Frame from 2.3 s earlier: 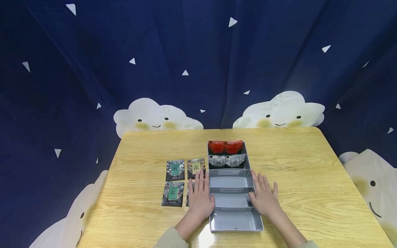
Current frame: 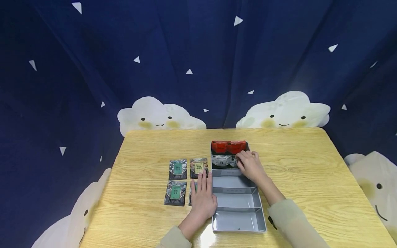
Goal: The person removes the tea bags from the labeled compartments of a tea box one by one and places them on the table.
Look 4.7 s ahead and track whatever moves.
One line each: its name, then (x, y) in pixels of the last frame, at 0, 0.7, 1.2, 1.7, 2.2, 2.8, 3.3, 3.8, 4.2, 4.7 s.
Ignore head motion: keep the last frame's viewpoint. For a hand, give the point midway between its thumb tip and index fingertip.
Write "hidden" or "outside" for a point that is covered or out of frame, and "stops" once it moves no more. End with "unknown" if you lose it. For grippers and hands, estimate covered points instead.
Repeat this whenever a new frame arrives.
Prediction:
white and black tea bag: (234, 161) (250, 148) (263, 155) (257, 164) (256, 166) (256, 166) (262, 167) stops
right hand: (239, 159) (257, 143) (268, 147) (259, 156) (258, 158) (260, 156) (253, 145) (228, 151) (220, 155) (220, 157)

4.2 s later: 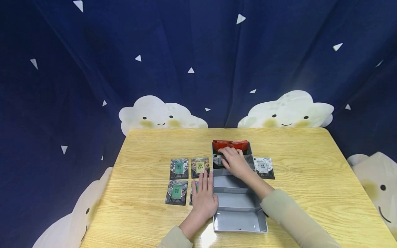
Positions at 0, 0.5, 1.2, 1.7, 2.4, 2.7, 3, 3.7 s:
white and black tea bag: (218, 161) (219, 161) (219, 162) (229, 154) (273, 154) (283, 161) (283, 167) (280, 168)
right hand: (221, 155) (222, 157) (222, 159) (235, 149) (280, 147) (289, 153) (288, 157) (282, 160)

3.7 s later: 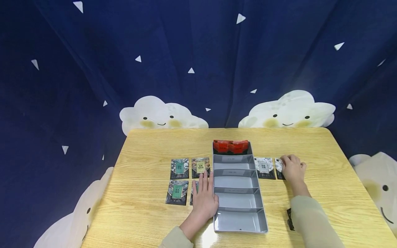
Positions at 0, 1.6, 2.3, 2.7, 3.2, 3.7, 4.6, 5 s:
red tea bag: (239, 147) (239, 147) (236, 147) (236, 150) (237, 150) (245, 146) (268, 174) (265, 189)
right hand: (283, 160) (248, 142) (241, 145) (240, 148) (240, 149) (251, 143) (273, 169) (267, 180)

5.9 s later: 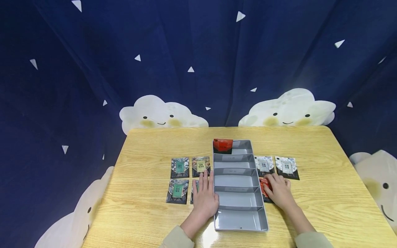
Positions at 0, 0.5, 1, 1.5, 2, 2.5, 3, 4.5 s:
red tea bag: (223, 145) (223, 145) (223, 145) (223, 145) (223, 145) (218, 146) (218, 148) (251, 147)
right hand: (266, 182) (267, 181) (264, 160) (243, 143) (226, 140) (222, 143) (222, 147) (258, 144)

